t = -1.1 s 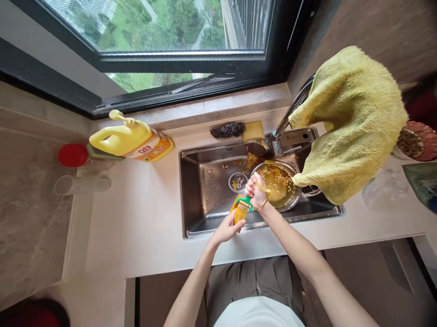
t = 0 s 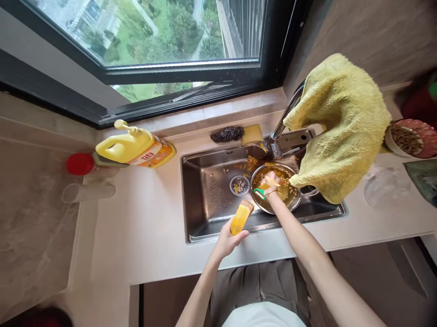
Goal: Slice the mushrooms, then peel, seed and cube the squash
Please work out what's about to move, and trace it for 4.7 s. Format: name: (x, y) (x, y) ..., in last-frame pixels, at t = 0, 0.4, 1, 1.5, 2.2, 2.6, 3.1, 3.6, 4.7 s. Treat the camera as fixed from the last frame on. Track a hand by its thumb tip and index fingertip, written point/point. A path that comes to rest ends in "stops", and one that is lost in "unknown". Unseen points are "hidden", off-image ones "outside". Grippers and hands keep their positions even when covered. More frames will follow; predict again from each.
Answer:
orange squash ring: (241, 218) (241, 215) (241, 217) (241, 214) (247, 218) (244, 211) (241, 210) (243, 220) (245, 208)
green vegetable peeler: (261, 193) (257, 199) (246, 208) (259, 189) (256, 192) (251, 201) (261, 188) (259, 192) (281, 187)
left hand: (248, 228)/(245, 222) (245, 224)/(250, 219) (244, 216)/(246, 217) (243, 219)/(246, 212) (250, 228)/(247, 228) (253, 222)/(247, 220) (248, 227)/(246, 223) (250, 233)/(245, 230) (249, 209)/(249, 208)
right hand: (269, 170)/(270, 179) (272, 170)/(270, 181) (253, 175)/(253, 186) (269, 165)/(268, 175) (261, 169)/(263, 178) (261, 170)/(260, 180) (271, 165)/(273, 174) (268, 170)/(267, 180) (263, 183)/(260, 180)

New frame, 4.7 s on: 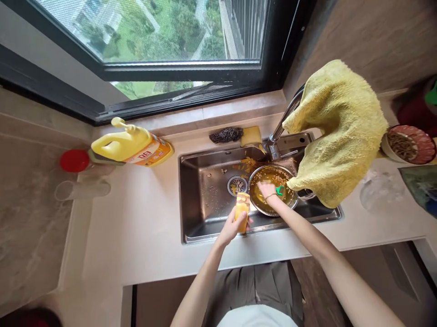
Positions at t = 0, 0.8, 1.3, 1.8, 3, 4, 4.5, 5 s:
green vegetable peeler: (279, 190) (254, 208) (260, 197) hidden (262, 191) (253, 201) (259, 194) (260, 198)
left hand: (247, 211)/(247, 211) (251, 220)/(247, 217) (252, 223)/(244, 215) (252, 229)/(245, 222) (248, 235)/(243, 227) (241, 216)/(242, 219) (238, 228)/(241, 223) (245, 220)/(242, 218)
right hand: (261, 185)/(258, 182) (260, 175)/(262, 186) (271, 170)/(271, 179) unknown

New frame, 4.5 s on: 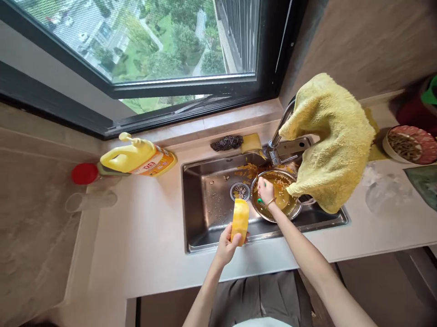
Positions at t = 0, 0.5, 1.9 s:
green vegetable peeler: (260, 200) (261, 203) (271, 196)
left hand: (240, 235)/(243, 229) (247, 226)/(245, 224) (220, 214)/(232, 225)
right hand: (259, 177)/(260, 187) (255, 185)/(254, 188) (271, 198)/(271, 197)

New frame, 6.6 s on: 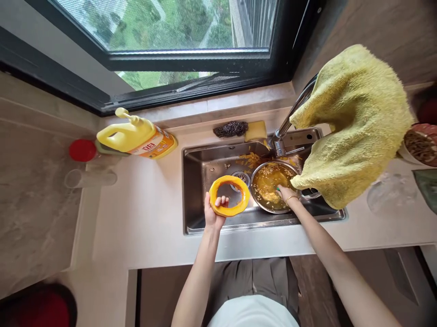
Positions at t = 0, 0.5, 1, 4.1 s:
green vegetable peeler: hidden (253, 200) (274, 184) (277, 194)
left hand: (208, 192)/(216, 202) (216, 191)/(220, 208) (211, 194)/(218, 202) (200, 193)/(216, 193)

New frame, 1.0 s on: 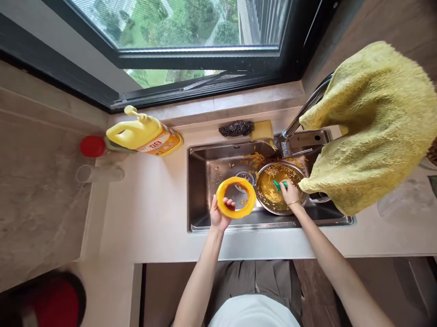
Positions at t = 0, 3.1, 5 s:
orange squash ring: (236, 197) (230, 196) (255, 207)
green vegetable peeler: (279, 185) (282, 196) (285, 193)
left hand: (215, 194)/(222, 203) (205, 193)/(220, 194) (265, 227)/(258, 226)
right hand: (280, 181)/(283, 184) (281, 193)/(282, 196) (292, 191)/(292, 190)

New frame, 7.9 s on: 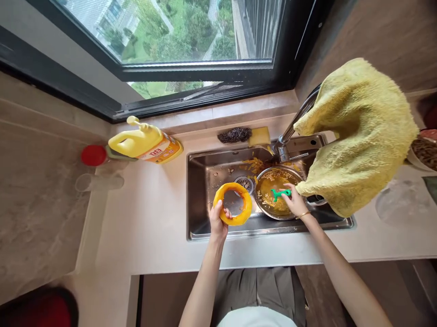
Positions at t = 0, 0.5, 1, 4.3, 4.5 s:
orange squash ring: (232, 203) (239, 208) (237, 210) (235, 198) (243, 196)
left hand: (222, 201)/(224, 206) (230, 205)/(229, 208) (220, 201)/(226, 206) (215, 194)/(225, 198) (226, 196)/(237, 191)

